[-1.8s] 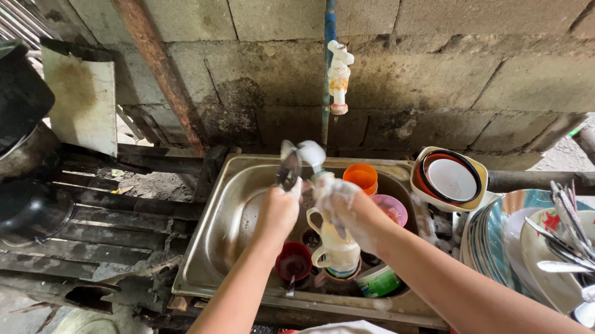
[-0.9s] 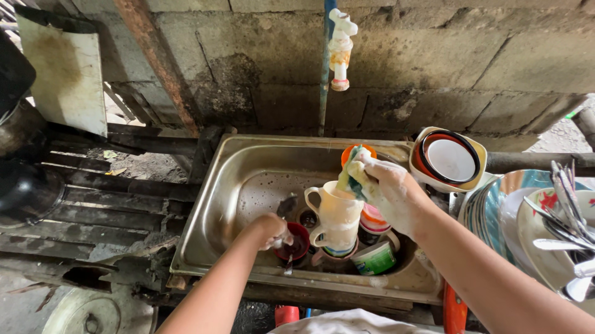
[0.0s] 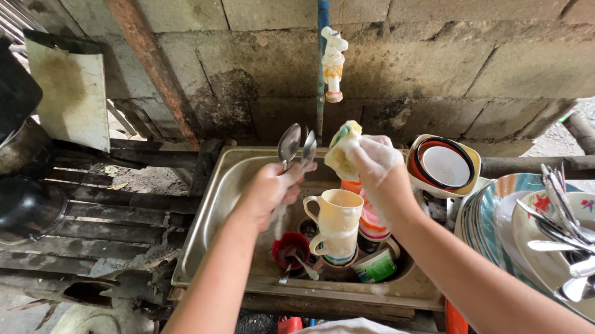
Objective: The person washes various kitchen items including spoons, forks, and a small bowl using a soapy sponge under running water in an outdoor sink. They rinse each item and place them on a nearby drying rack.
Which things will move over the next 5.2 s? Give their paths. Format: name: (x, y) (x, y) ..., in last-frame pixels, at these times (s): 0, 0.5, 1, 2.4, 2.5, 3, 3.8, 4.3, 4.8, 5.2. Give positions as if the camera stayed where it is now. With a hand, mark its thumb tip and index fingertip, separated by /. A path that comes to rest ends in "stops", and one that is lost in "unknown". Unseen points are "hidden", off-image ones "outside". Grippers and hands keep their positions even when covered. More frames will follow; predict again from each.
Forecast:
soapy yellow-green sponge: (344, 150) (345, 144) (352, 140) (369, 153) (380, 149) (336, 194) (354, 144) (339, 148) (355, 134) (365, 129)
bunch of metal spoons: (294, 156) (319, 146) (324, 144) (347, 168) (347, 177) (310, 150) (313, 163) (309, 167) (323, 157) (343, 158)
left hand: (301, 167)/(309, 173) (332, 170)/(338, 164) (337, 170)/(349, 168) (348, 188)/(353, 196) (352, 188)/(354, 204) (321, 155)/(334, 165) (337, 177)/(331, 183) (338, 182)/(342, 167) (334, 165)/(330, 169) (345, 175)/(348, 177)
right hand: (353, 146)/(344, 149) (352, 166)/(341, 136) (366, 168)/(347, 146) (371, 159)/(366, 159) (371, 157)/(371, 152) (330, 208)/(326, 210) (350, 143)/(348, 144) (345, 165)/(331, 148) (353, 147)/(348, 130) (370, 139)/(362, 137)

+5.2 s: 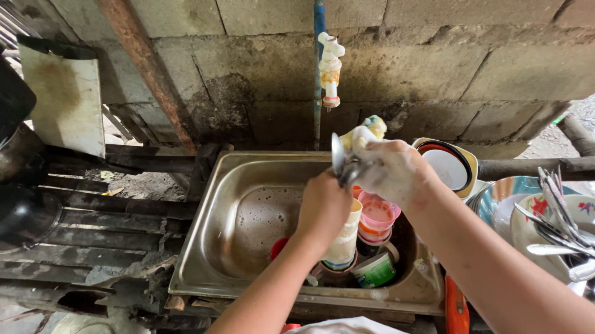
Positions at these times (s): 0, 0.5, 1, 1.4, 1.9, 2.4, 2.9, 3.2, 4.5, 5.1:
soapy yellow-green sponge: (363, 135) (396, 132) (348, 174) (335, 199) (326, 165) (339, 147) (336, 145) (349, 145) (324, 185) (317, 224)
bunch of metal spoons: (341, 165) (349, 194) (321, 163) (282, 157) (301, 168) (309, 171) (300, 164) (314, 162) (294, 184) (244, 190)
left hand: (344, 182)/(347, 184) (337, 215)/(341, 217) (329, 171)/(339, 193) (297, 166)/(307, 157) (326, 189)/(327, 182) (340, 181)/(340, 166) (327, 181)/(335, 171) (335, 170)/(332, 181) (302, 192)/(310, 201) (254, 186)/(266, 195)
right hand: (368, 145)/(360, 144) (399, 131)/(389, 129) (347, 182)/(336, 180) (338, 199)/(334, 204) (338, 161)/(333, 155) (347, 167)/(337, 142) (348, 180)/(327, 153) (341, 158)/(339, 151) (321, 191)/(314, 191) (308, 226)/(311, 233)

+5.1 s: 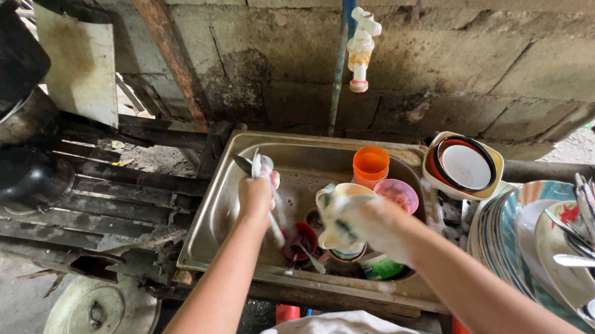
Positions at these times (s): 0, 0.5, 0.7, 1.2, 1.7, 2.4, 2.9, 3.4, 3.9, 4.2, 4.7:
soapy yellow-green sponge: (335, 215) (365, 191) (368, 189) (384, 161) (371, 144) (382, 131) (414, 132) (366, 158) (356, 183) (349, 216) (357, 174)
bunch of metal spoons: (257, 173) (290, 240) hidden hidden hidden hidden hidden hidden hidden hidden hidden
bunch of metal spoons: hidden hidden hidden (303, 157) (341, 145) (358, 158) (369, 176) (349, 148) (343, 150) (301, 150) (326, 179)
left hand: (268, 169)/(279, 180) (296, 240)/(290, 247) (299, 235)/(287, 241) (311, 161)/(315, 164) (355, 164)/(365, 163) (366, 153)/(366, 155) (365, 182)/(366, 189) (343, 167)/(355, 180) (347, 160)/(358, 170) (314, 151)/(326, 151) (344, 196)/(341, 195)
right hand: (325, 217)/(327, 225) (370, 177)/(362, 187) (374, 177)/(364, 191) (402, 145)/(381, 160) (382, 156)/(377, 138) (382, 132)/(382, 131) (410, 120)/(404, 125) (365, 162)/(352, 164) (355, 192)/(340, 189) (357, 198)/(345, 203) (353, 188)/(349, 184)

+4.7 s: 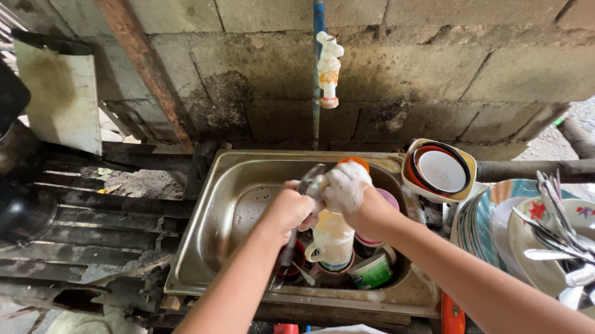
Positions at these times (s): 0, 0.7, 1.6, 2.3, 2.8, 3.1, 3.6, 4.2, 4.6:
soapy yellow-green sponge: (333, 184) (326, 169) (356, 145) (340, 163) (318, 213) (315, 169) (345, 151) (318, 161) (337, 149)
bunch of metal spoons: (306, 190) (316, 189) (344, 195) (330, 175) (265, 170) (300, 186) (305, 189) (305, 197) (321, 170)
left hand: (324, 205)/(321, 204) (329, 197)/(337, 190) (345, 197)/(347, 201) (321, 190)/(331, 203) (272, 171)/(283, 172) (309, 193)/(314, 186) (323, 177)/(321, 192) (314, 196)/(320, 188) (320, 175)/(326, 173)
right hand: (331, 197)/(326, 194) (336, 177)/(330, 168) (373, 163)/(368, 159) (342, 170)/(334, 175) (315, 205)/(309, 202) (326, 184)/(316, 173) (346, 153)/(335, 144) (329, 168)/(318, 154) (338, 141)/(332, 144)

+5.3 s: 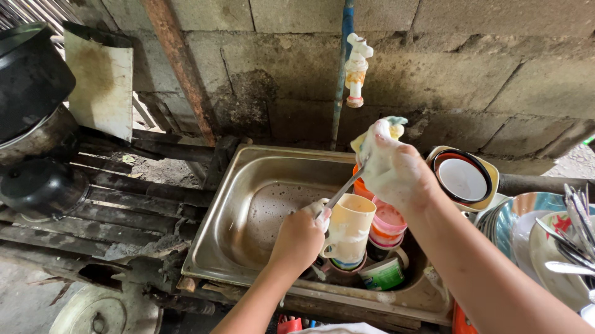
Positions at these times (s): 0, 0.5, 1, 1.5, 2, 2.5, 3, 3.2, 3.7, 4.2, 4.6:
soapy yellow-green sponge: (379, 141) (324, 186) (317, 226) (360, 181) (364, 161) (351, 161) (363, 152) (376, 154) (373, 162) (402, 132) (413, 139)
bunch of metal spoons: (342, 190) (317, 189) (266, 189) (280, 252) hidden hidden hidden hidden hidden hidden hidden
bunch of metal spoons: hidden hidden hidden hidden (306, 173) (320, 213) (331, 200) (359, 188) (368, 183) (378, 177) (381, 185)
left hand: (328, 209)/(329, 209) (315, 207)/(319, 218) (269, 179)/(276, 181) (304, 243)/(296, 247) (309, 172)/(313, 188) (347, 187)/(357, 197) (350, 178)/(355, 187) (360, 183)/(373, 190) (354, 190)/(366, 178) (374, 191)/(368, 194) (362, 210)/(366, 211)
right hand: (376, 133)/(377, 140) (326, 172)/(319, 185) (352, 228)/(339, 223) (384, 166)/(372, 169) (370, 154)/(363, 162) (353, 172)/(354, 165) (377, 153)/(364, 145) (381, 150)/(371, 141) (372, 178)/(362, 155) (396, 131)/(396, 124) (412, 122)/(402, 125)

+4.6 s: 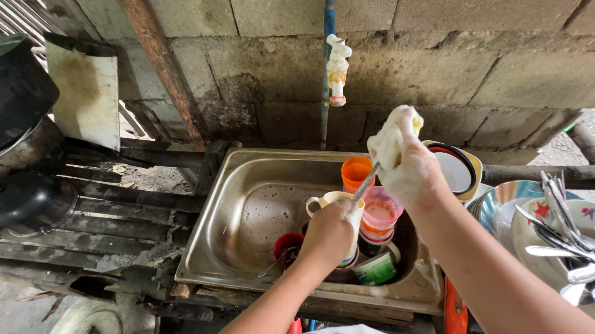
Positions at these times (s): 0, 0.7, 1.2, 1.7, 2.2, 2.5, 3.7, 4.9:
soapy yellow-green sponge: (392, 137) (339, 220) (335, 175) (353, 154) (335, 158) (355, 152) (327, 179) (386, 238)
bunch of metal spoons: (365, 184) (303, 167) (309, 183) (315, 201) (322, 220) (339, 169) (328, 159) (291, 260)
left hand: (348, 208)/(353, 210) (310, 159)/(318, 159) (327, 197)/(340, 188) (340, 187)/(355, 180) (333, 184)/(349, 175) (333, 187)/(344, 178) (321, 194)/(331, 218) (284, 246)/(282, 243)
right hand: (391, 120)/(382, 124) (340, 205)/(333, 211) (352, 192)/(333, 174) (358, 159)/(354, 148) (349, 176)/(335, 158) (350, 149)/(344, 147) (323, 172)/(316, 181) (378, 248)/(382, 246)

